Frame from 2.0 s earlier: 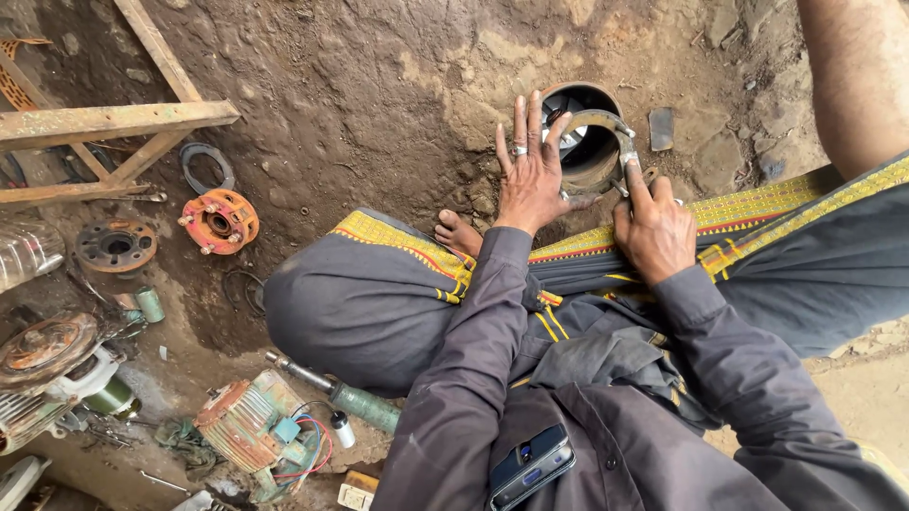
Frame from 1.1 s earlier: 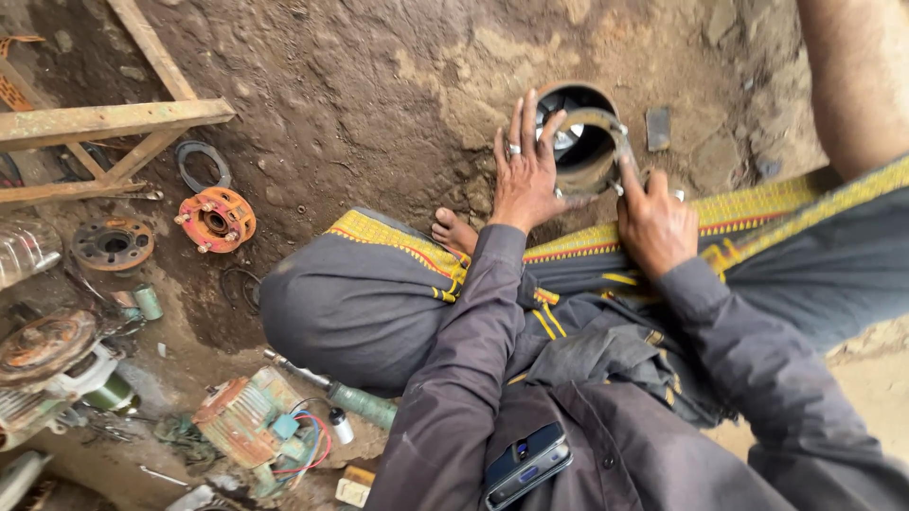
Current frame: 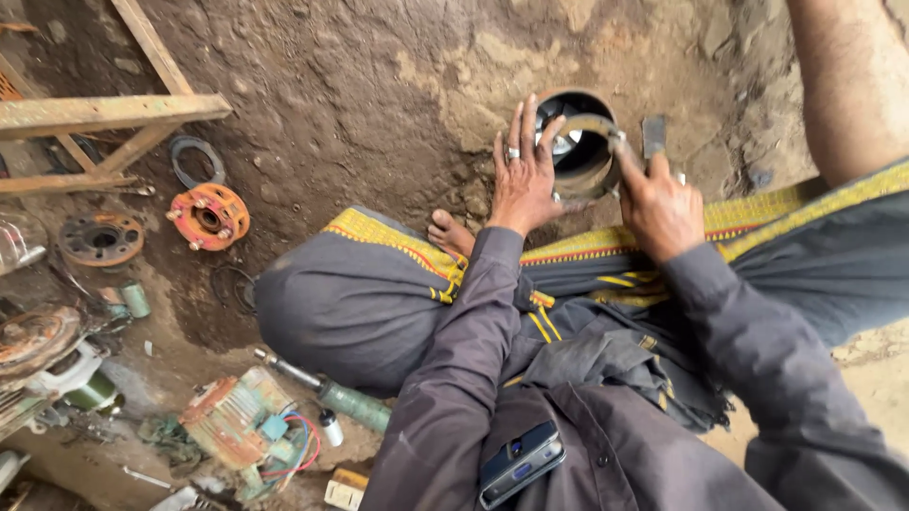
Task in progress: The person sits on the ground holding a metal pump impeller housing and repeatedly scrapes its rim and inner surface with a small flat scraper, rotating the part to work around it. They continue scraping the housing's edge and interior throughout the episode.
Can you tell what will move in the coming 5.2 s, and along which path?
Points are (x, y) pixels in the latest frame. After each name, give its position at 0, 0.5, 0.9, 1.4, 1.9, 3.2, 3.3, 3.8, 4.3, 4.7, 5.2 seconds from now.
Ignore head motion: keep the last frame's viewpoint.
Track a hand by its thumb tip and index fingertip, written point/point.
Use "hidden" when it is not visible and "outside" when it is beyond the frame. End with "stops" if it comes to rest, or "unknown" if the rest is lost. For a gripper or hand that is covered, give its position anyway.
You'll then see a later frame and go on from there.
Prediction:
small flat metal scraper: (618, 143) (620, 154) (611, 174) (607, 162) (610, 161) (604, 149) (603, 147) (602, 146) (600, 144) (609, 152) (613, 156)
left hand: (591, 204)/(556, 114) (588, 214)/(556, 120) (584, 222)/(555, 124) (589, 219)/(555, 119) stops
right hand: (623, 189)/(618, 146) (621, 185)/(616, 151) (619, 200)/(616, 177) (615, 189)/(609, 161) (615, 187)/(609, 159) (621, 189)/(605, 151) (614, 181)/(606, 149) (618, 183)/(603, 148) (621, 185)/(603, 148) (623, 184)/(606, 150) (623, 189)/(612, 155)

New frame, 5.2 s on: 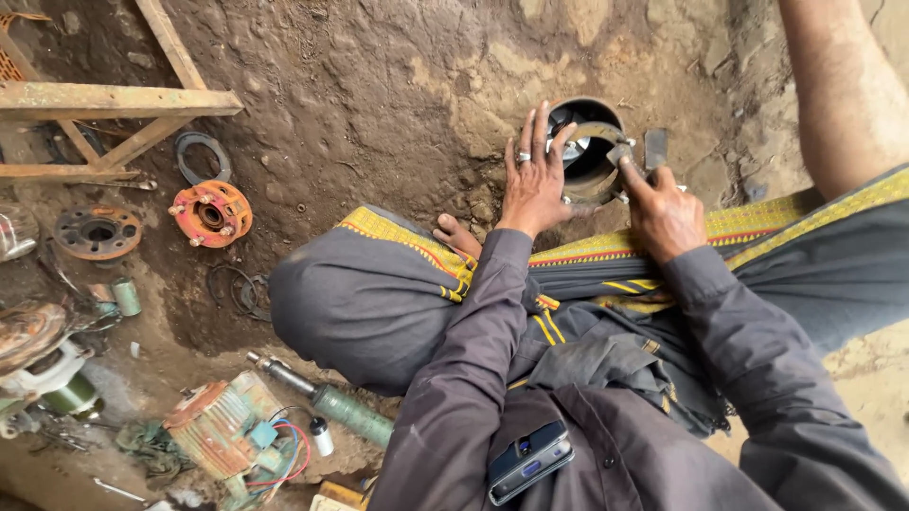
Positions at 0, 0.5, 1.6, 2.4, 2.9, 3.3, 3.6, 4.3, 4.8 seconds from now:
round metal pump impeller housing: (584, 150) (583, 150) (583, 149) (584, 148) (584, 153) (593, 158) (596, 156) (610, 157) (609, 171)
small flat metal scraper: (622, 158) (624, 159) (624, 156) (620, 152) (626, 161) (682, 169) (699, 147) (604, 201) (723, 215)
left hand: (597, 214)/(569, 120) (598, 216)/(568, 121) (598, 209)/(568, 118) (599, 214)/(568, 118) (585, 199)/(571, 120) (589, 131)/(587, 88) (602, 122)/(544, 64) (617, 142)/(532, 92) (637, 208)/(568, 137)
right hand: (630, 191)/(621, 157) (635, 192)/(620, 157) (643, 191)/(627, 158) (637, 181)/(614, 147) (643, 191)/(630, 157) (680, 179)/(693, 148) (693, 146)/(711, 119) (605, 214)/(604, 181) (698, 201)/(710, 195)

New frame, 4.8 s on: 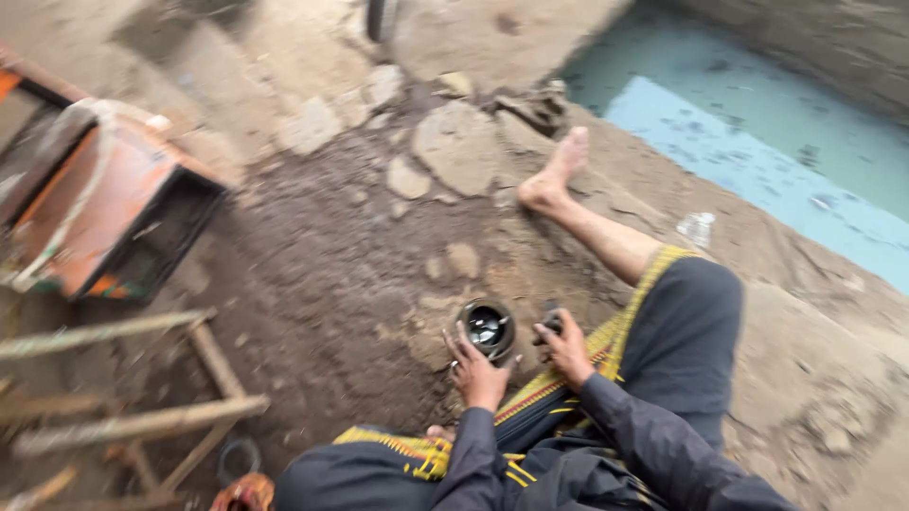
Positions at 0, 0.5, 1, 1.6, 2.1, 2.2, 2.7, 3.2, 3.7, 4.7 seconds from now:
small flat metal scraper: (551, 318) (534, 324) (532, 327) (493, 351) (489, 351) (490, 350) (494, 347) (494, 346) (489, 350) (497, 341)
left hand: (517, 342)/(452, 320) (509, 346)/(440, 318) (494, 335)/(437, 317) (493, 339)/(429, 311) (496, 338)/(428, 309) (498, 334)/(428, 310) (489, 335)/(427, 310) (493, 329)/(426, 309) stops
right hand: (530, 317)/(537, 311) (526, 326)/(521, 326) (521, 326)/(524, 331) (494, 355)/(499, 350) (498, 357)/(502, 351) (498, 356)/(501, 350) (499, 351)/(500, 346) (497, 349)/(500, 345) (500, 363)/(500, 354) (503, 345)/(503, 339)

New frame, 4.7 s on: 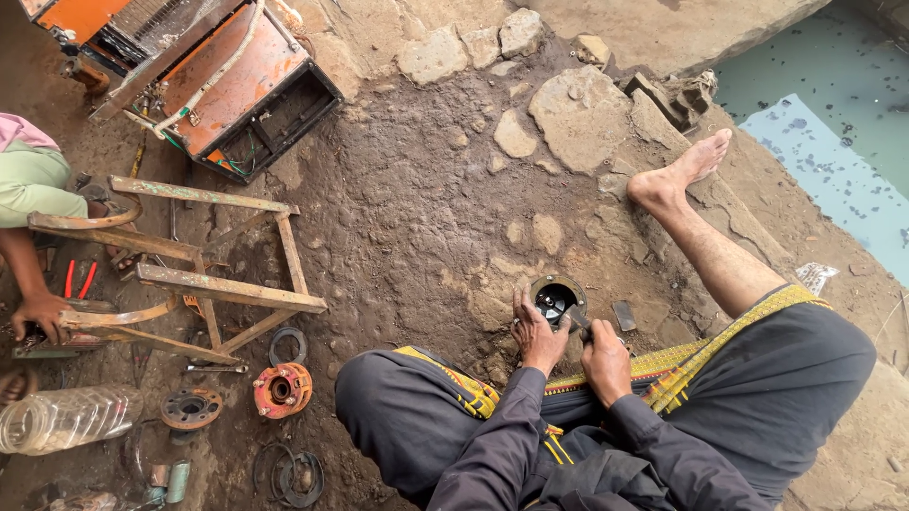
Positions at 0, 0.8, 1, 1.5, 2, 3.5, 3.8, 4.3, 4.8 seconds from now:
small flat metal scraper: (581, 322) (567, 341) (591, 330) (597, 327) (611, 326) (589, 338) (577, 335) (577, 336) (603, 339)
left hand: (576, 302)/(519, 270) (575, 299)/(518, 268) (562, 312)/(560, 296) (558, 319)/(561, 317) (590, 339)/(524, 269) (575, 330)/(515, 276) (578, 329)/(514, 278) (577, 333)/(518, 278) (547, 301)/(521, 275)
right hand: (585, 328)/(588, 322) (575, 356)/(577, 349) (582, 332)/(595, 342) (583, 325)/(599, 340) (596, 325)/(620, 306) (586, 346)/(589, 323) (580, 357)/(577, 330) (579, 357)/(576, 329) (604, 361)/(605, 332)

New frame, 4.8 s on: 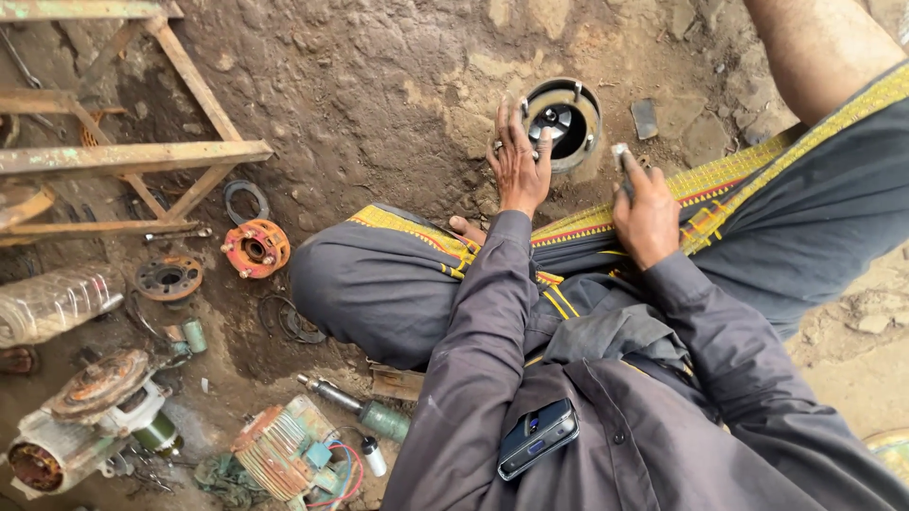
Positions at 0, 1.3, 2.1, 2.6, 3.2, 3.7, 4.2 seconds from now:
round metal pump impeller housing: (560, 125) (565, 117) (567, 91) (561, 93) (554, 92) stops
small flat metal scraper: (622, 160) (615, 154) (614, 130) (610, 122) (607, 118) (597, 111) (606, 112)
left hand: (553, 117)/(515, 80) (546, 128)/(534, 86) (545, 103)/(534, 74) (539, 109)/(530, 78) stops
right hand: (621, 188)/(627, 150) (617, 189)/(614, 147) (616, 165)/(607, 119) (626, 157)/(603, 115) (631, 152)/(596, 114) (636, 118)/(590, 110) (643, 108)/(600, 114)

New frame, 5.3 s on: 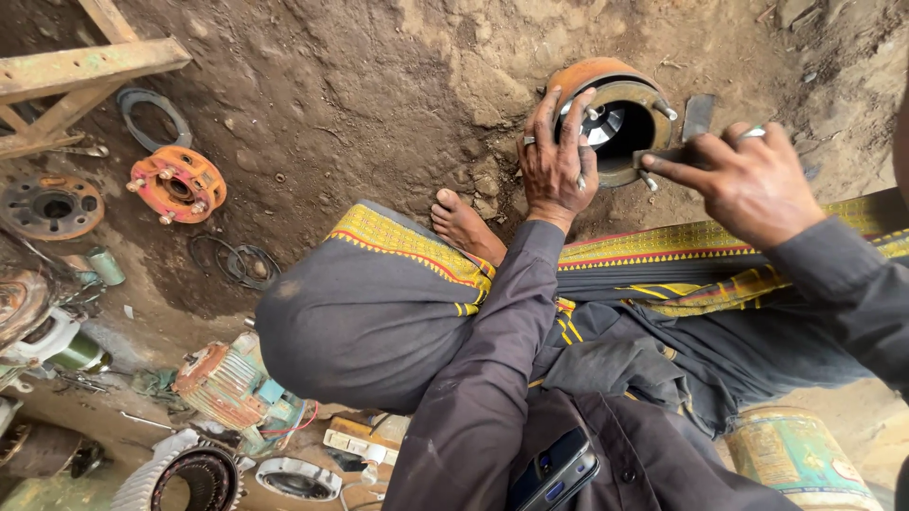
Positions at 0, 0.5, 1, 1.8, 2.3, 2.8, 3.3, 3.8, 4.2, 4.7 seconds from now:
round metal pump impeller housing: (608, 122) (609, 143) (604, 152) (609, 151) (613, 148) (614, 152) (610, 146) (608, 147) (602, 145) (599, 143)
small flat metal scraper: (655, 159) (649, 222) (628, 206) (656, 200) (653, 204) (683, 200) (650, 213) (657, 213) (645, 168) (659, 160)
right hand: (707, 175)/(650, 158) (663, 254)/(654, 214) (627, 243)/(626, 201) (642, 236)/(651, 195) (648, 243)/(655, 200) (685, 238)/(683, 194) (648, 242)/(661, 198) (665, 238)/(663, 214) (694, 190)/(635, 166) (707, 175)/(649, 160)

